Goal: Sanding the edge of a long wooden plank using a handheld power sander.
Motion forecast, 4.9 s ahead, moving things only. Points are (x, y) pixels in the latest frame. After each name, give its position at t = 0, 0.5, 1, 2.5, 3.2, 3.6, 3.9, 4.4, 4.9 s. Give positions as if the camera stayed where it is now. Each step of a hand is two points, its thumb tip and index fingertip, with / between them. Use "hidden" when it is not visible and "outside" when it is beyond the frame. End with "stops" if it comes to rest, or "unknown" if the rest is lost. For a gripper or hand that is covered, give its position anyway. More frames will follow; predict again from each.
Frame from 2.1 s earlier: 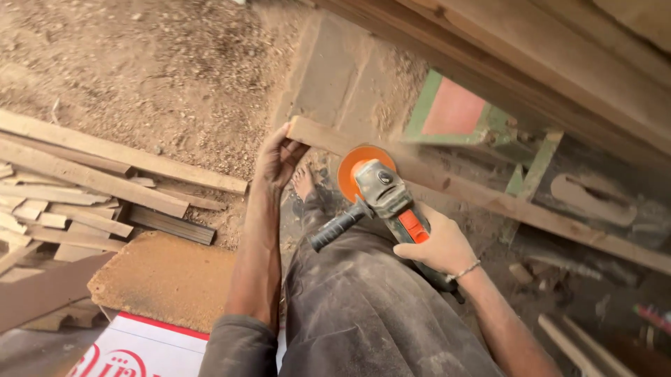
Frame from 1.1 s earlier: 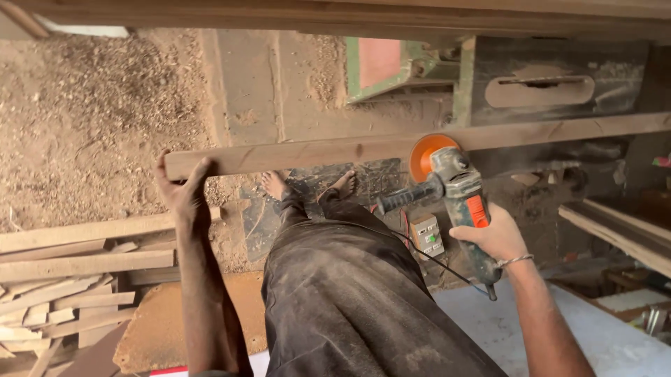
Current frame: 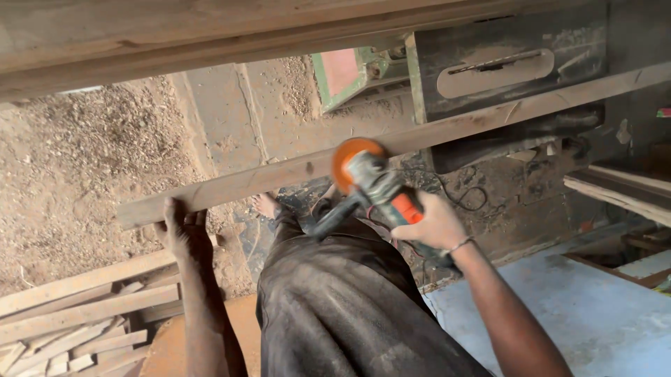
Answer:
power sander with orange disc: (386, 194) (500, 163) (571, 149) (608, 147) (572, 134) (630, 112) (662, 107) (645, 112) (587, 137)
long wooden plank: (430, 135) (409, 141) (409, 141) (435, 130) (426, 139) stops
left hand: (168, 202)/(157, 203) (162, 204)/(165, 196) (160, 205)/(156, 200) (270, 154)/(230, 161) (556, 148)/(539, 139) (616, 126)/(596, 120) (645, 115)/(621, 109) (640, 118)/(617, 115) (577, 151)/(563, 144)
right hand: (395, 234)/(403, 202) (495, 197)/(502, 183) (558, 174)/(562, 165) (598, 169)/(599, 162) (583, 168)/(577, 145) (642, 144)/(634, 125) (663, 140)/(660, 127) (641, 148)/(636, 134) (605, 165)/(589, 133)

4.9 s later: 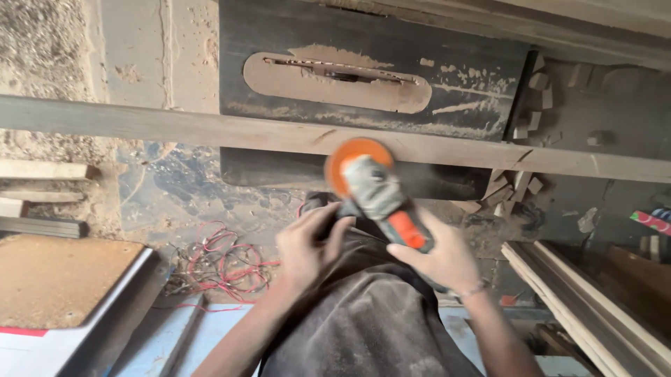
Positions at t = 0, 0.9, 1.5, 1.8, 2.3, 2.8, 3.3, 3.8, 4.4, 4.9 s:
power sander with orange disc: (384, 204) (586, 218) (499, 202) (519, 202) (619, 214) outside (567, 204) (627, 226) outside (649, 212)
long wooden plank: (320, 139) (320, 139) (320, 139) (349, 151) (355, 157) (364, 154) (430, 149) (458, 154) (444, 157) (449, 155)
left hand: (347, 217)/(338, 202) (557, 213)/(542, 198) (353, 126)/(348, 132) (337, 113)/(327, 135) (307, 121)/(301, 139) (285, 134)/(285, 144) (389, 121)/(376, 120) (444, 134)/(440, 145) (416, 136)/(413, 152) (414, 135)/(410, 153)
right hand: (394, 249)/(408, 202) (574, 252)/(579, 235) (510, 248)/(520, 218) (521, 250)/(531, 221) (606, 247)/(619, 235) (652, 252)/(658, 244) (575, 247)/(580, 222) (619, 260)/(626, 244) outside (650, 248)/(655, 231)

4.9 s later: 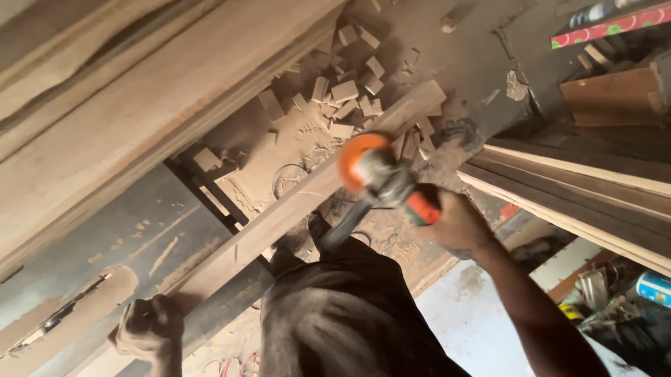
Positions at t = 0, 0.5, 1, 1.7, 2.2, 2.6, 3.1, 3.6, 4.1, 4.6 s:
power sander with orange disc: (396, 188) (479, 126) (467, 183) (257, 348) (221, 350) outside outside outside outside outside
long wooden plank: (231, 257) (232, 257) (202, 278) (91, 366) outside outside stops
left hand: (155, 302)/(162, 320) (153, 302)/(161, 320) (107, 329)/(77, 362) outside outside outside outside outside outside outside
right hand: (416, 227)/(418, 199) (481, 171)/(485, 155) (449, 220)/(461, 196) outside/(262, 348) outside/(245, 365) outside outside outside outside outside

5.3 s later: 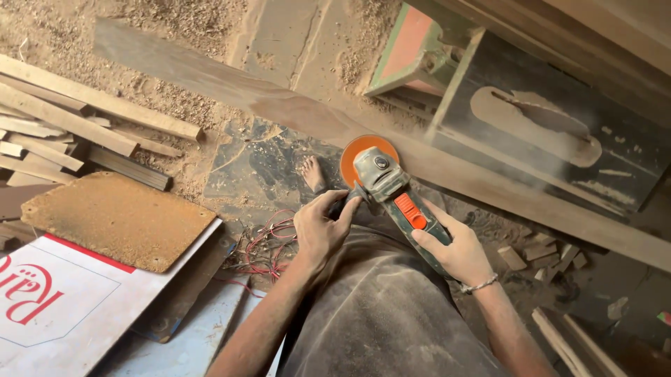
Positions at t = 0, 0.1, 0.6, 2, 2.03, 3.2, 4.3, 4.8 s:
power sander with orange disc: (391, 191) (401, 195) (453, 219) (465, 227) (453, 220) (586, 249) (511, 236) (598, 272)
left hand: (357, 199)/(346, 192) (368, 202)/(357, 196) (423, 221)/(412, 213) (442, 225)/(432, 215) (427, 221)/(417, 211) (566, 247)/(553, 236) (490, 242)/(479, 235) (579, 270)/(560, 262)
right hand: (417, 234)/(425, 202) (425, 239)/(434, 207) (471, 262)/(479, 234) (468, 273)/(470, 252) (458, 267)/(460, 243) (598, 294)/(597, 269) (536, 280)/(538, 246) (604, 315)/(606, 287)

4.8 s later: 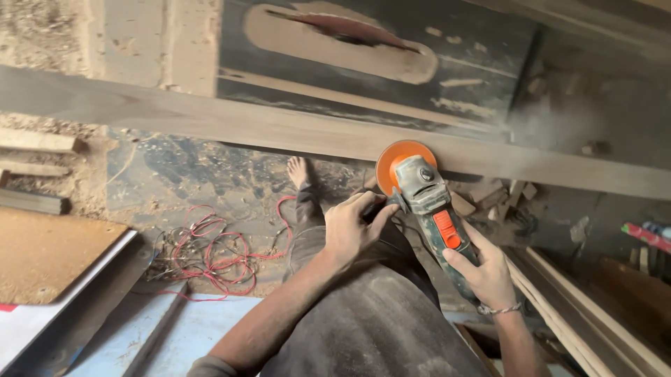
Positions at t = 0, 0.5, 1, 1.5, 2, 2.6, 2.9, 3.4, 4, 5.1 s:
power sander with orange disc: (430, 204) (514, 223) (530, 220) (492, 194) (590, 214) (506, 203) (568, 222) (656, 236) (620, 224) outside
left hand: (395, 207)/(380, 202) (489, 221)/(473, 210) (512, 219)/(502, 207) (463, 202)/(452, 197) (573, 205)/(556, 198) (478, 208)/(471, 203) (543, 225)/(532, 220) (647, 232)/(627, 226) (604, 225)/(595, 218) outside
right hand: (445, 252)/(456, 219) (523, 269)/(523, 245) (529, 266)/(527, 249) (517, 241)/(518, 207) (590, 258)/(588, 239) (533, 249)/(534, 222) (589, 265)/(587, 235) (657, 278)/(644, 261) (628, 265)/(619, 244) outside

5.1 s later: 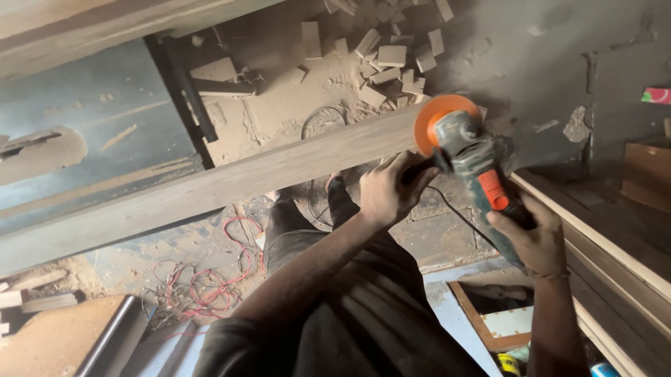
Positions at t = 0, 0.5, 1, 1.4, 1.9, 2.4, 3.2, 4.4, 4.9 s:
power sander with orange disc: (476, 168) (435, 186) (474, 183) (481, 204) (265, 231) outside outside outside outside
long wooden plank: (210, 191) (210, 191) (210, 191) (210, 191) (210, 191) (210, 191) (210, 191) outside outside
left hand: (436, 173)/(420, 163) (401, 199)/(392, 190) (439, 184)/(427, 180) (444, 201)/(434, 191) (222, 251)/(210, 249) outside outside outside outside
right hand: (491, 216)/(499, 200) (458, 238)/(464, 230) (486, 234)/(488, 223) (485, 252)/(486, 237) (300, 273)/(310, 241) (54, 325)/(40, 284) outside outside outside

